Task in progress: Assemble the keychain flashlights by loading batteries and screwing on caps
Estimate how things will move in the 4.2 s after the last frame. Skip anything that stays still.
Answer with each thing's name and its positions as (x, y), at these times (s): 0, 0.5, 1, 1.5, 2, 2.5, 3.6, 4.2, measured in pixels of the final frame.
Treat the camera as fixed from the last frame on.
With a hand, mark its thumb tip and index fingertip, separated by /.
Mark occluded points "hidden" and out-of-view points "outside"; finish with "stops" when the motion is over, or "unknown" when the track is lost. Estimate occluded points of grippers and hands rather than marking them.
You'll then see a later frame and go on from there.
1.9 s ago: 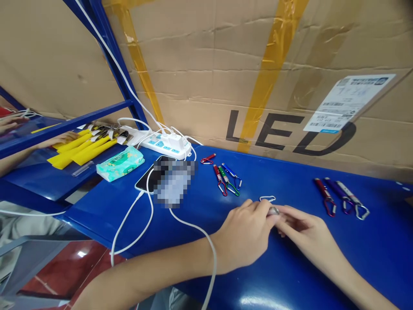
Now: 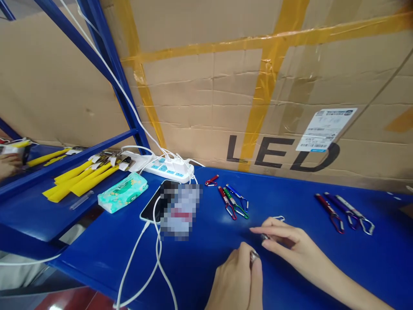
silver flashlight body: (252, 257) (283, 275) (280, 272) (277, 272) (289, 282) (292, 280) (283, 275) hidden
small silver flashlight cap: (264, 237) (288, 248) (290, 265) (293, 262) (295, 281) (295, 281) (292, 275) hidden
left hand: (248, 254)/(258, 271) (273, 276)/(286, 284) (269, 271)/(284, 271) (269, 271)/(280, 272) (287, 278)/(290, 284) (280, 271)/(288, 276) (276, 269)/(287, 280) (269, 260)/(277, 276)
right hand: (258, 238)/(249, 232) (287, 247)/(277, 243) (290, 257)/(281, 252) (292, 256)/(284, 247) (292, 279)/(285, 263) (292, 284)/(312, 309) (287, 270)/(293, 281) (273, 263)/(280, 269)

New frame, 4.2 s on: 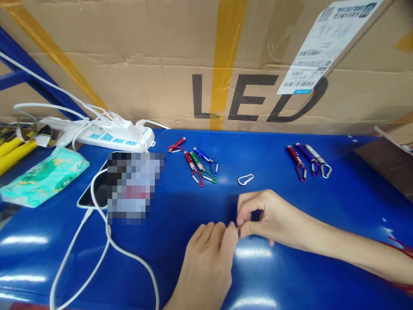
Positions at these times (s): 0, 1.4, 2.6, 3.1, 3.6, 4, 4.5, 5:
silver flashlight body: hidden (245, 150) (242, 159) (243, 162) (247, 162) (247, 161) (241, 157) (237, 159)
small silver flashlight cap: hidden (253, 147) (249, 158) (249, 162) (254, 162) (254, 159) hidden hidden
left hand: (228, 232)/(236, 244) (248, 152)/(252, 152) (242, 160)/(247, 164) (243, 162)/(247, 163) (245, 162)/(250, 165) (247, 163)/(250, 167) (246, 160)/(247, 163) (238, 163)/(240, 157)
right hand: (232, 234)/(239, 235) (247, 148)/(252, 155) (247, 156)/(250, 160) (244, 162)/(246, 168) (258, 161)/(257, 163) (261, 154)/(259, 161) (253, 151)/(254, 159) (238, 159)/(245, 168)

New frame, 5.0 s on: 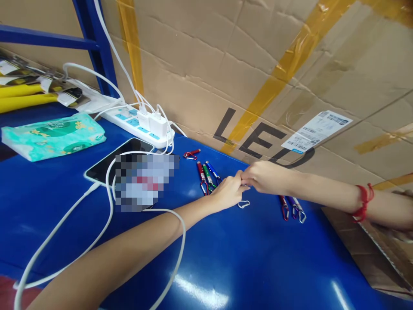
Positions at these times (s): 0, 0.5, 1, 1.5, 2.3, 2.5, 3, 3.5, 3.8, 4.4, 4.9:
silver flashlight body: (243, 183) (239, 178) (242, 175) (233, 170) (268, 194) (321, 202) hidden hidden hidden hidden hidden
left hand: (242, 187)/(245, 182) (240, 181)/(247, 179) (243, 179)/(250, 175) (247, 170)/(246, 169) (267, 186)/(265, 180) (278, 207)/(276, 179) (249, 198)/(250, 191) (267, 222)/(270, 219) (268, 228)/(268, 224) (267, 235)/(272, 231) (258, 237)/(265, 236)
right hand: (246, 183)/(250, 192) (252, 171)/(252, 178) (251, 183)/(249, 178) (232, 213)/(233, 199) (269, 201)/(258, 195) (327, 214)/(317, 206) (381, 231)/(376, 227) (307, 194)/(306, 190) (290, 178)/(291, 176) (304, 193)/(301, 191) (297, 201)/(294, 199)

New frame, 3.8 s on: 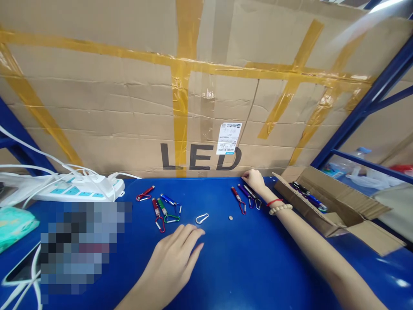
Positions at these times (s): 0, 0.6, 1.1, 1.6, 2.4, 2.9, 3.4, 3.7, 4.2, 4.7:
silver carabiner clip: (202, 218) (202, 218) (202, 218) (202, 218) (202, 218) (202, 218) (202, 218) (202, 218) (201, 218) (265, 181)
left hand: (199, 239)/(206, 234) (202, 246)/(210, 239) (204, 251)/(211, 246) (203, 249)/(211, 244) (206, 249)/(213, 245) (205, 248)/(213, 244) (206, 247)/(211, 242) (202, 242)/(208, 238) (204, 253)/(212, 249) (213, 252)/(213, 244)
right hand: (240, 176)/(241, 174) (250, 184)/(250, 183) (248, 194)/(248, 192) (246, 193)/(244, 191) (242, 191)/(244, 192) (242, 189)/(246, 191) unknown

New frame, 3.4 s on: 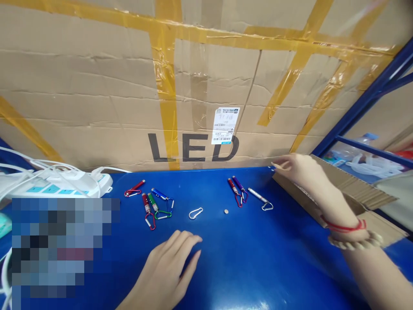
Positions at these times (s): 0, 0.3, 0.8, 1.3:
silver carabiner clip: (196, 213) (196, 213) (194, 213) (263, 172)
left hand: (196, 249)/(203, 242) (192, 242)/(199, 237) (195, 254)/(204, 248) (202, 258)/(204, 245)

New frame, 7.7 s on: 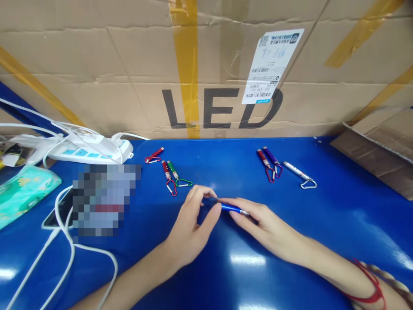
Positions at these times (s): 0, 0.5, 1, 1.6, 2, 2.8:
silver keychain flashlight with carabiner: (299, 173) (299, 173) (298, 166) (263, 149) (283, 157) (283, 157)
blue keychain flashlight with carabiner: (231, 208) (245, 194) (239, 196) (228, 182) (235, 180) (233, 188)
left hand: (217, 203)/(220, 201) (230, 183)/(231, 187) (237, 178)/(234, 185) (223, 169)/(223, 173) (232, 171)/(229, 177) (218, 170)/(225, 164)
right hand: (230, 215)/(214, 200) (240, 194)/(227, 187) (296, 168)/(300, 169) (261, 153)/(256, 147) (238, 184)/(228, 176) (238, 195)/(223, 177)

